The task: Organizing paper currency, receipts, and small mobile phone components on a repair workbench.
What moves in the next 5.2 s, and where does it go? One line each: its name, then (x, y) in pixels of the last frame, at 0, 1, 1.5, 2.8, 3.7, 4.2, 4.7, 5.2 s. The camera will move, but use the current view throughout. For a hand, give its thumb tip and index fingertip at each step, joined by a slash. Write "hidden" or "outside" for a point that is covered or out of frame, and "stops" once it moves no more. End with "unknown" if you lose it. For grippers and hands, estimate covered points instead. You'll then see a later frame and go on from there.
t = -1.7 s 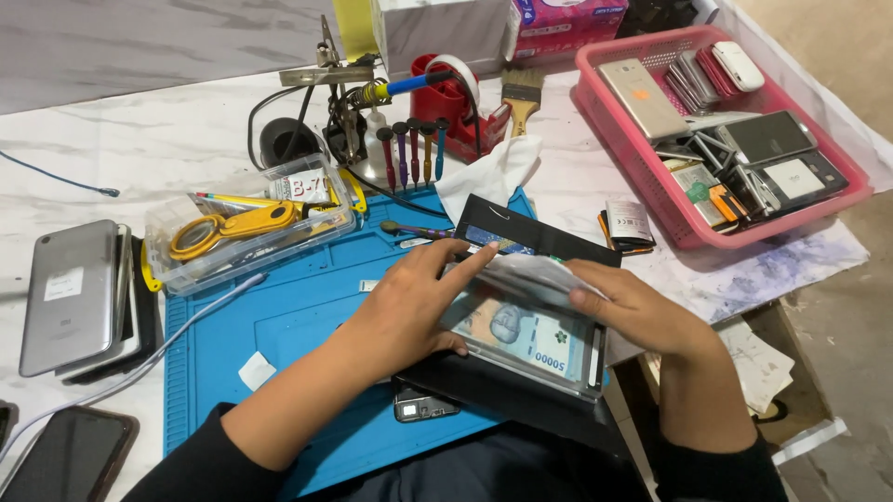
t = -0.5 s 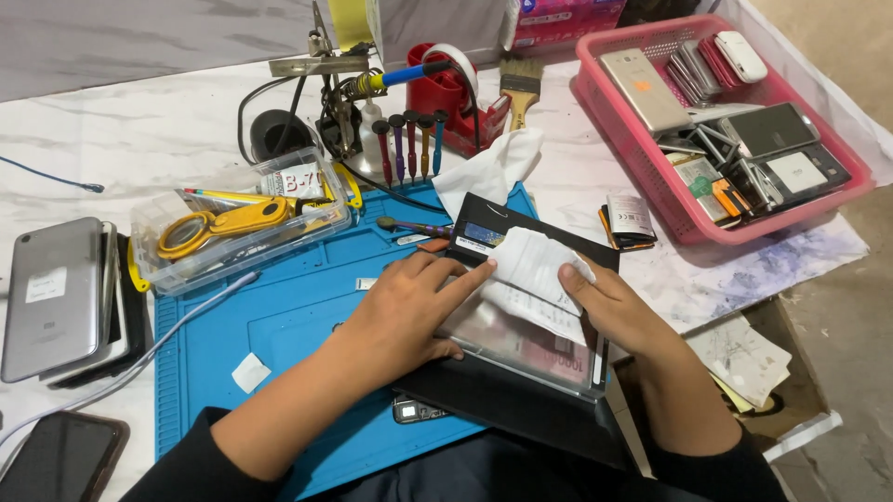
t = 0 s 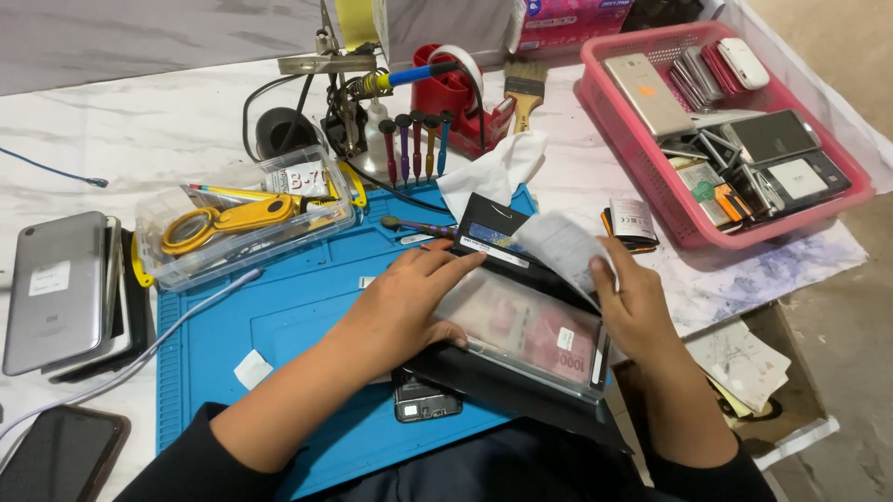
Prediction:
left hand: (461, 347)/(479, 257) (452, 330)/(458, 314) (459, 289)/(444, 309) (468, 304)/(460, 265) (474, 318)/(482, 297) (460, 323)/(477, 308) (460, 300)/(472, 278) (471, 303)/(475, 270)
right hand: (606, 260)/(588, 245) (575, 295)/(562, 273) (556, 357)/(558, 310) (592, 334)/(589, 287) (588, 310)/(579, 282) (598, 266)/(594, 263) (585, 284)/(573, 260) (580, 298)/(573, 266)

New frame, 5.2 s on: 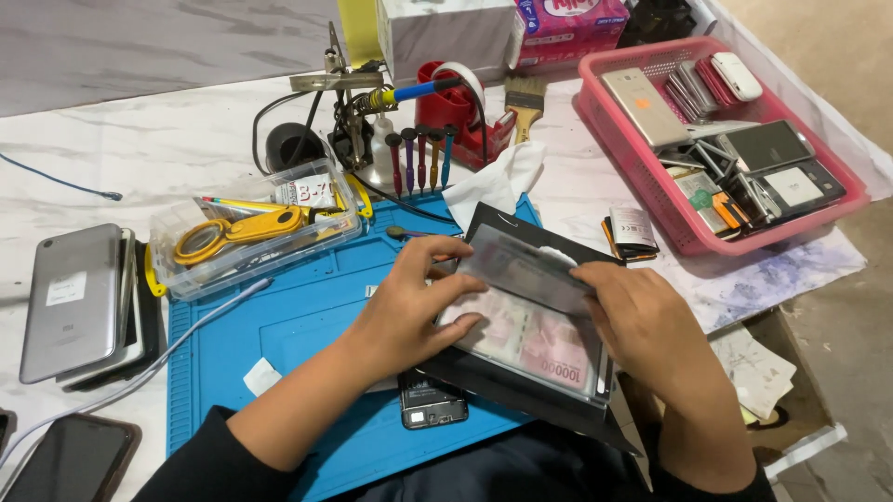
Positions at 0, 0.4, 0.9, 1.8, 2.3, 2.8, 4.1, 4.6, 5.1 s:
left hand: (476, 310)/(480, 278) (457, 344)/(463, 322) (479, 316)/(471, 317) (460, 306)/(467, 278) (470, 336)/(482, 308) stops
right hand: (583, 305)/(576, 274) (591, 281)/(575, 270) (552, 369)/(560, 297) (597, 256)/(582, 242) (560, 257)/(563, 233) (550, 281)/(558, 277) (548, 273)/(557, 275) (546, 264)/(555, 276) (546, 266)/(556, 277)

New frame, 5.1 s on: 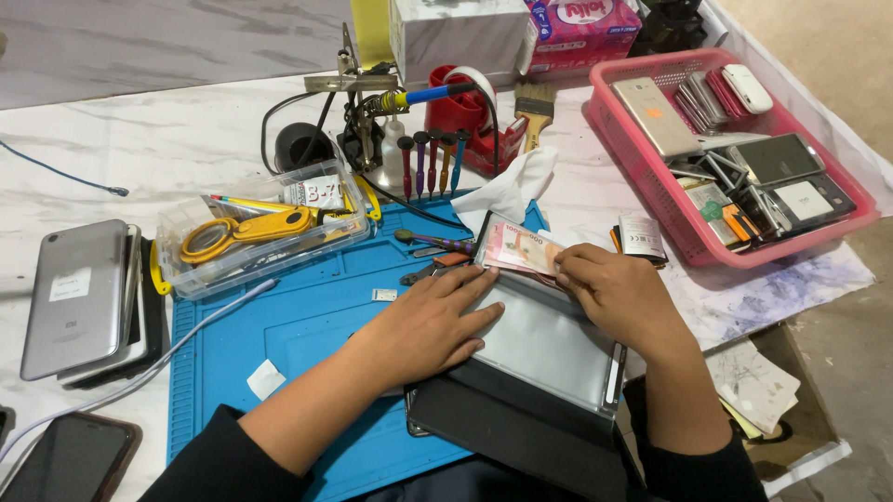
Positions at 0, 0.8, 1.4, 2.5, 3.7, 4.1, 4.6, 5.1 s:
left hand: (481, 341)/(497, 310) (480, 341)/(494, 310) (469, 314)/(482, 271) (480, 361)/(484, 292) (484, 307)/(483, 265) (458, 303)/(476, 305) (456, 333)/(468, 327) (460, 325)/(472, 324)
right hand: (557, 273)/(567, 284) (549, 302)/(570, 253) (554, 311)/(583, 237) (552, 324)/(541, 294) (559, 313)/(563, 314) (592, 356)/(604, 359) (571, 298)/(576, 274) (579, 269)/(592, 286)

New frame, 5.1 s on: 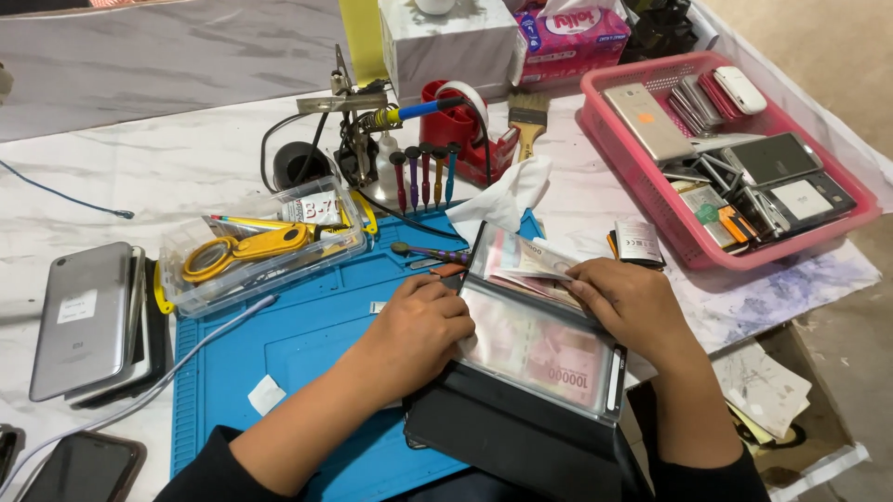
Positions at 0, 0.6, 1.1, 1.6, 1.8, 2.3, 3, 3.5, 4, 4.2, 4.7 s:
black patterned wallet with clear sleeves: (533, 351) (530, 349) (533, 352) (530, 348) (529, 349) (529, 349) (530, 349) (536, 350) (517, 344) (521, 337) (518, 357)
folded blue 50000 banknote: (511, 254) (505, 255) (505, 255) (505, 255) (505, 255) (521, 267) (515, 267) (522, 326) (504, 330) (486, 301) (389, 225)
left hand: (454, 337)/(465, 335) (454, 338)/(465, 337) (453, 329)/(466, 340) (450, 335)/(457, 347) (450, 328)/(454, 348) (446, 329)/(455, 348) (444, 331)/(451, 350) (483, 354)/(495, 282) (470, 348)/(459, 331) (452, 318)/(456, 257) (400, 257)/(339, 188)
right hand: (569, 278)/(584, 294) (563, 315)/(576, 304) (587, 360)/(578, 338) (558, 343)/(552, 311) (557, 327)/(551, 316) (566, 300)/(567, 304) (559, 289)/(563, 302) (527, 356)/(539, 355) (552, 318)/(558, 258) (548, 315)/(561, 245) (604, 354)/(601, 266)

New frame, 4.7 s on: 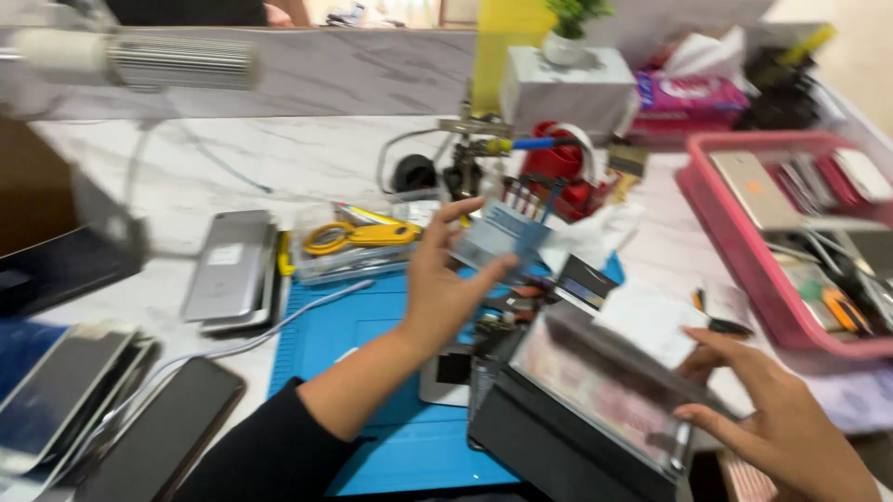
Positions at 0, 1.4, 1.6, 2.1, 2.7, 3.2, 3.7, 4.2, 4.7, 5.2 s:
black patterned wallet with clear sleeves: (593, 390) (614, 392) (612, 395) (614, 395) (610, 395) (614, 389) (609, 391) stops
folded blue 50000 banknote: (500, 240) (456, 328) (456, 325) (456, 319) (451, 321) (444, 323) (435, 320) (431, 312) (433, 311) (437, 309)
left hand: (518, 267)/(479, 198) (519, 352)/(580, 327) (518, 358)/(583, 335) (529, 340)/(573, 342) (525, 358)/(568, 355) (524, 346)/(546, 367) (505, 346)/(536, 360) (507, 341)/(529, 353) (536, 345)/(532, 345) (526, 326)/(536, 338)
right hand: (686, 407)/(696, 319) (695, 370)/(715, 405) (692, 378)/(690, 405) (691, 391)/(661, 379) (685, 384)/(660, 382) (684, 401)/(673, 396) (662, 448)/(665, 392) (657, 457)/(661, 388) (665, 463)/(660, 385) (666, 457)/(660, 385)

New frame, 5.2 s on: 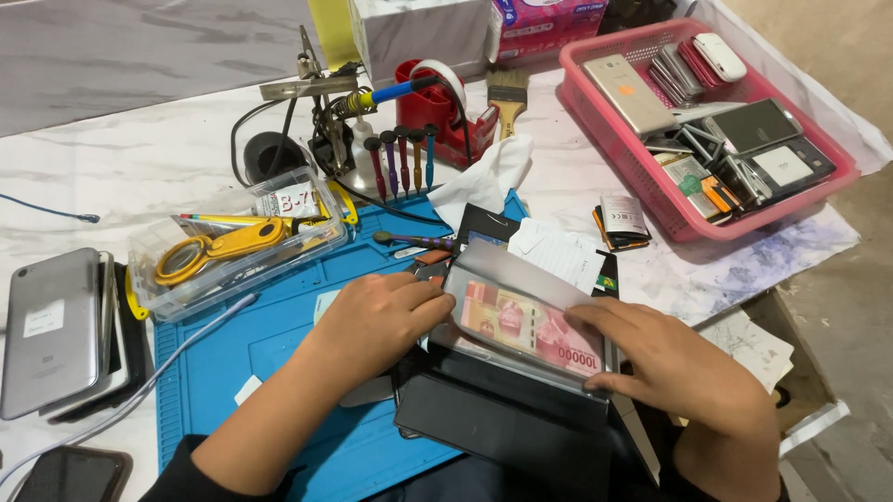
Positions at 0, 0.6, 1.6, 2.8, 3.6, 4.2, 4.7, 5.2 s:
black patterned wallet with clear sleeves: (516, 340) (518, 341) (528, 340) (539, 315) (528, 353) (519, 357) (796, 328) (810, 412)
folded blue 50000 banknote: (326, 307) (332, 315) (333, 302) hidden (336, 324) (316, 310) (210, 396) (223, 311)
left hand: (423, 300)/(431, 313) (443, 307)/(452, 298) (426, 306)/(436, 312) (420, 325)/(460, 313) (455, 315)/(465, 313) (457, 324)/(470, 320) (210, 367)/(24, 442) (205, 296)/(149, 299)
right hand: (585, 386)/(568, 318) (592, 324)/(600, 322) (616, 358)/(612, 326) (565, 287)/(571, 230) (549, 398)/(540, 329) (553, 396)/(568, 326) (796, 373)/(869, 332) (819, 415)/(864, 387)

